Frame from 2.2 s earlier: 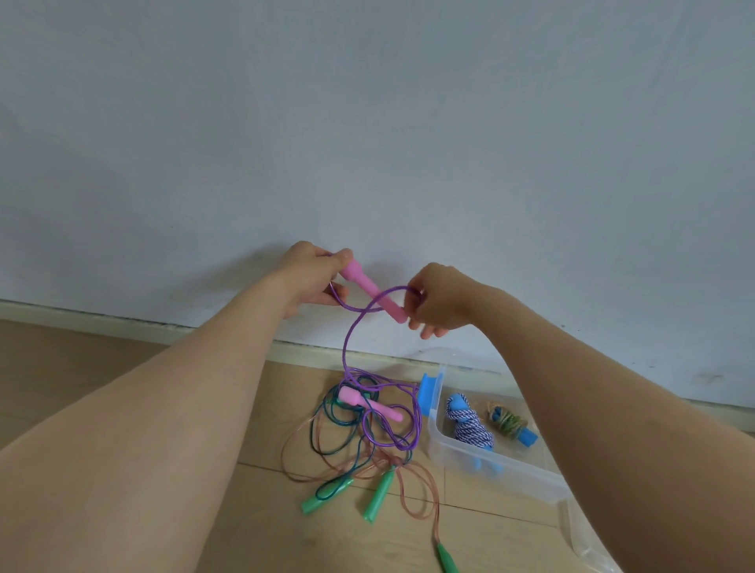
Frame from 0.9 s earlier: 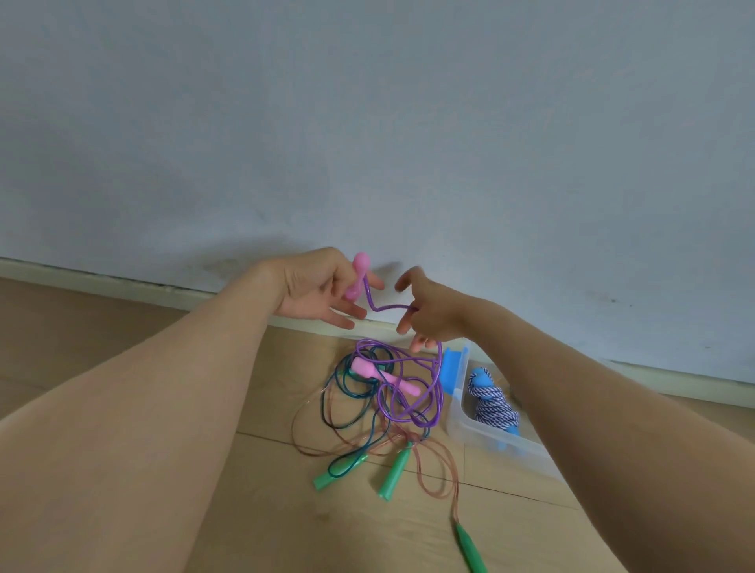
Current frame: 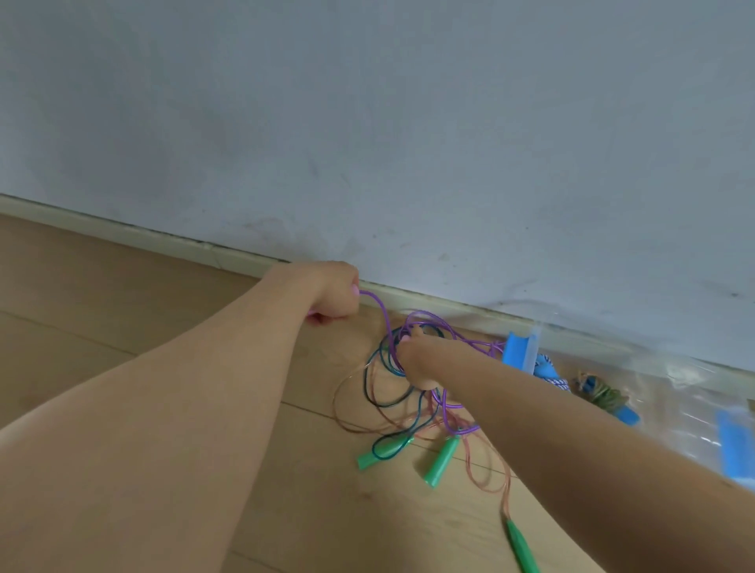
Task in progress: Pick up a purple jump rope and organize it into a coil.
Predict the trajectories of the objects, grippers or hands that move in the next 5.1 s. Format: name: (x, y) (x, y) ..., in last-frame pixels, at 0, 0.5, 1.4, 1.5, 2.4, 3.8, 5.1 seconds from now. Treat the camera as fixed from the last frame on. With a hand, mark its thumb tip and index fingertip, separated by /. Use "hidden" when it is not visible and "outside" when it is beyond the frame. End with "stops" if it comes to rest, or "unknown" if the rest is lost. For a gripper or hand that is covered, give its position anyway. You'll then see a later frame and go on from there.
purple jump rope with pink handles: (422, 337) (432, 374) (487, 297) (489, 294) (527, 304) (481, 286) (535, 296)
left hand: (343, 305)/(346, 308) (340, 308)/(347, 300) (508, 248)/(490, 248) (494, 232)/(503, 208) (530, 252)/(484, 234) (484, 154)/(471, 136) (465, 241)/(477, 255)
right hand: (429, 361)/(424, 362) (406, 328)/(406, 320) (550, 148)/(530, 228) (555, 160)/(531, 232) (560, 172)/(553, 214) (519, 337)/(504, 350) (517, 238)/(554, 211)

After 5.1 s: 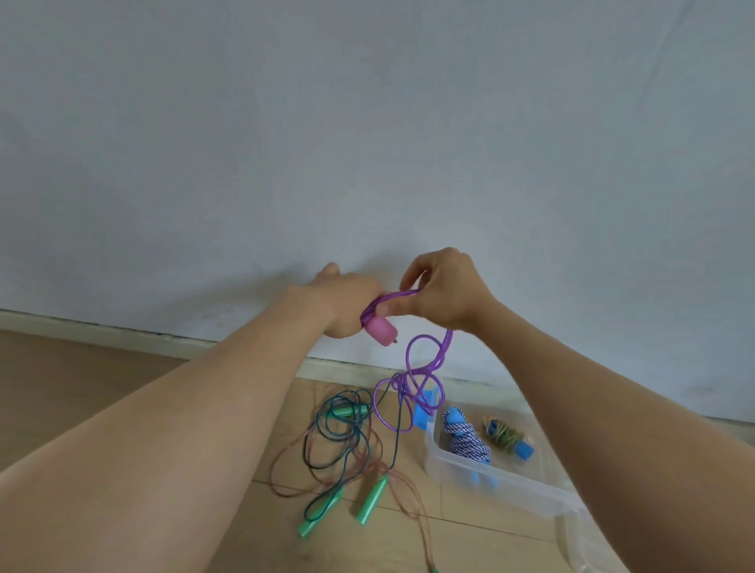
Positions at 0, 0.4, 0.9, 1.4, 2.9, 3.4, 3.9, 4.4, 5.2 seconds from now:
purple jump rope with pink handles: (401, 343) (418, 308) (385, 308) (408, 323) (393, 327) (362, 311) (358, 283) (342, 294) (346, 299)
left hand: (357, 311)/(364, 319) (382, 296)/(393, 307) (344, 274)/(351, 272) (358, 307)/(363, 310) (392, 317)/(345, 317) (342, 287)/(315, 276) (314, 289)/(297, 305) (330, 288)/(331, 316) (339, 285)/(337, 320)
right hand: (376, 305)/(403, 288) (409, 235)/(413, 279) (376, 298)/(376, 326) (402, 282)/(417, 281) (392, 298)/(406, 290) (380, 305)/(382, 305) (433, 276)/(421, 276) (399, 292)/(380, 309) (380, 339)/(384, 352)

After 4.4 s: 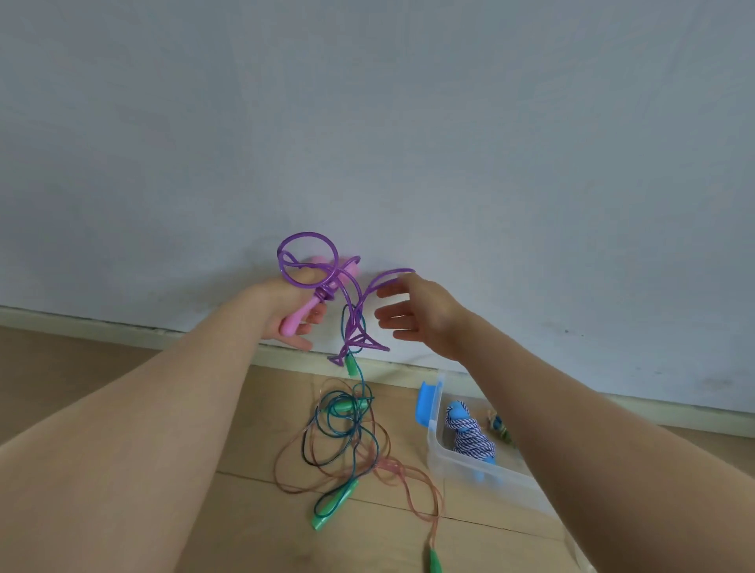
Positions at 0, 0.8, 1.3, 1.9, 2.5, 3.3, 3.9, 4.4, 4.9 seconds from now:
purple jump rope with pink handles: (339, 287) (342, 292) (349, 292) (363, 314) (359, 317) (365, 316) (363, 323) (355, 300) (361, 309)
teal jump rope with green handles: (342, 423) (341, 423) (342, 419) (336, 423) (337, 422) (341, 422) (332, 445) stops
left hand: (325, 281)/(327, 311) (335, 278)/(333, 315) (357, 264)/(350, 316) (334, 305)/(304, 305) (304, 319)/(289, 320) (346, 313)/(304, 312) (349, 293)/(320, 294) (335, 286)/(315, 272) (330, 298)/(318, 301)
right hand: (399, 284)/(379, 303) (379, 335)/(384, 348) (357, 321)/(354, 331) (403, 342)/(425, 357) (400, 319)/(399, 343) (424, 327)/(432, 327) (414, 395)/(397, 355) (381, 299)/(365, 301) (445, 293)/(457, 314)

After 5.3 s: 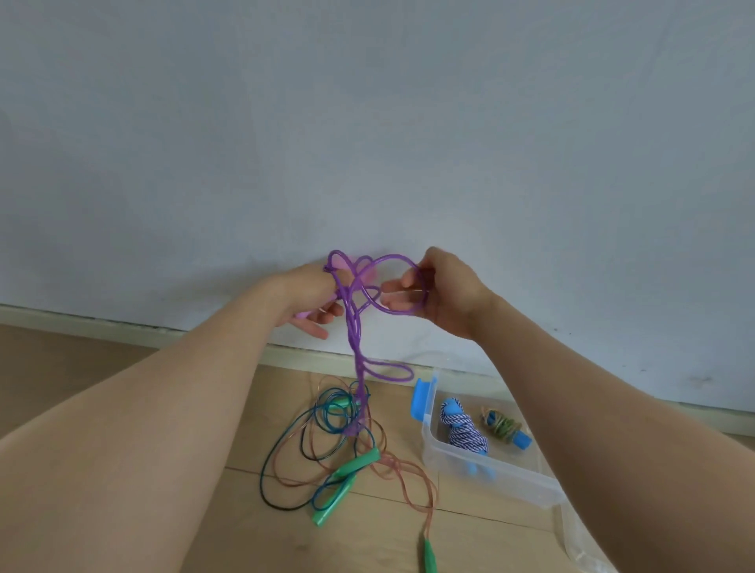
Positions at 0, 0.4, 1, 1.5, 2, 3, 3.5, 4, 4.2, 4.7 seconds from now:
purple jump rope with pink handles: (355, 295) (338, 302) (332, 257) (323, 261) (327, 259) (321, 251) (333, 269) (315, 294) (293, 290) (299, 230)
left hand: (353, 280)/(350, 299) (368, 264)/(357, 286) (280, 271)/(298, 272) (242, 246)/(263, 239) (301, 212)/(318, 232) (286, 210)/(275, 226) (256, 262)/(260, 257) (278, 251)/(271, 252) (277, 218)/(283, 240) (306, 204)/(310, 224)
right hand: (413, 269)/(391, 286) (351, 326)/(355, 318) (489, 273)/(493, 269) (518, 335)/(509, 326) (366, 290)/(358, 299) (436, 269)/(431, 267) (481, 282)/(486, 281) (501, 317)/(466, 276) (502, 339)/(468, 305) (322, 276)/(314, 274)

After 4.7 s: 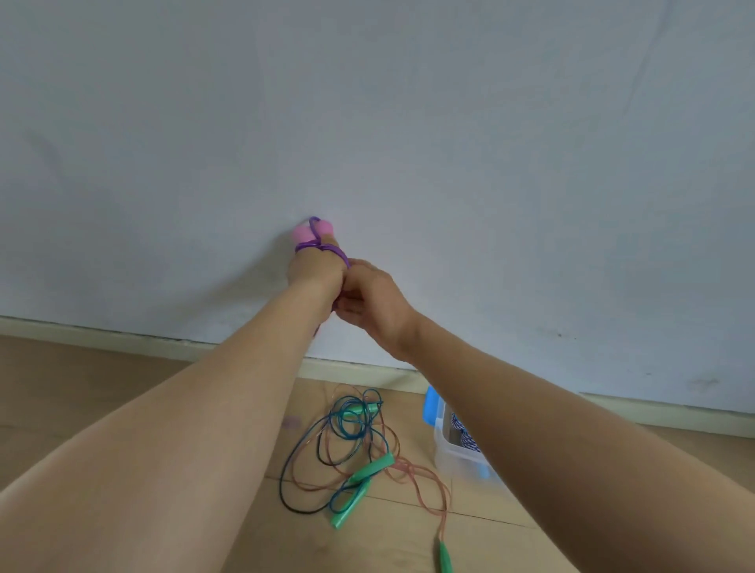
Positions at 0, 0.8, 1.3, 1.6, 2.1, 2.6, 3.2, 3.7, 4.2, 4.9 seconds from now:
purple jump rope with pink handles: (319, 246) (343, 259) (380, 321) (422, 287) (378, 303) (428, 291) (392, 304) (416, 297) (389, 271) (372, 268)
left hand: (324, 222)/(326, 240) (348, 292)/(336, 266) (334, 309)/(344, 315) (383, 277)/(382, 275) (339, 290)/(348, 293) (402, 283)/(410, 258) (351, 293)/(360, 285) (392, 296)/(405, 260) (365, 271)/(368, 252) (350, 271)/(348, 252)
right hand: (341, 287)/(333, 286) (405, 309)/(418, 340) (387, 277)/(403, 282) (438, 264)/(447, 281) (379, 325)/(399, 334) (438, 276)/(418, 267) (400, 326)/(392, 341) (413, 309)/(410, 298) (401, 277)/(384, 323) (397, 357)/(397, 364)

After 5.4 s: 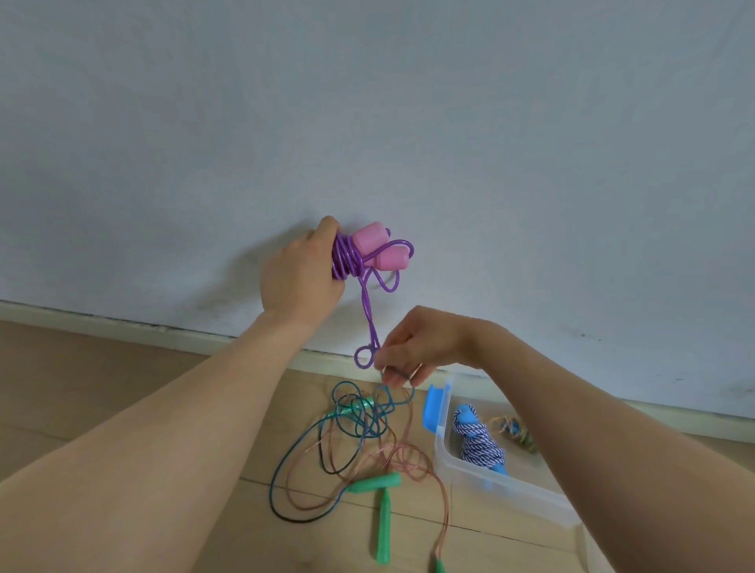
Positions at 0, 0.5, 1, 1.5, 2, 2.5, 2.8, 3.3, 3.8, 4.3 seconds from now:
purple jump rope with pink handles: (363, 260) (392, 250) (386, 242) (362, 204) (361, 228) (368, 255) (386, 272) (362, 278) (371, 271) (374, 258)
left hand: (331, 265)/(330, 241) (388, 260)/(378, 249) (371, 252)/(361, 240) (394, 243)/(389, 221) (378, 277)/(361, 268) (349, 266)/(345, 266) (357, 287)/(355, 280) (333, 293)/(329, 282) (336, 292)/(335, 287) (353, 285)/(349, 276)
right hand: (375, 357)/(386, 371) (379, 320)/(375, 303) (405, 259)/(394, 266) (419, 364)/(414, 365) (454, 308)/(449, 294) (433, 319)/(446, 306) (485, 318)/(478, 321) (459, 304)/(459, 297) (431, 331)/(437, 332) (401, 298)/(382, 292)

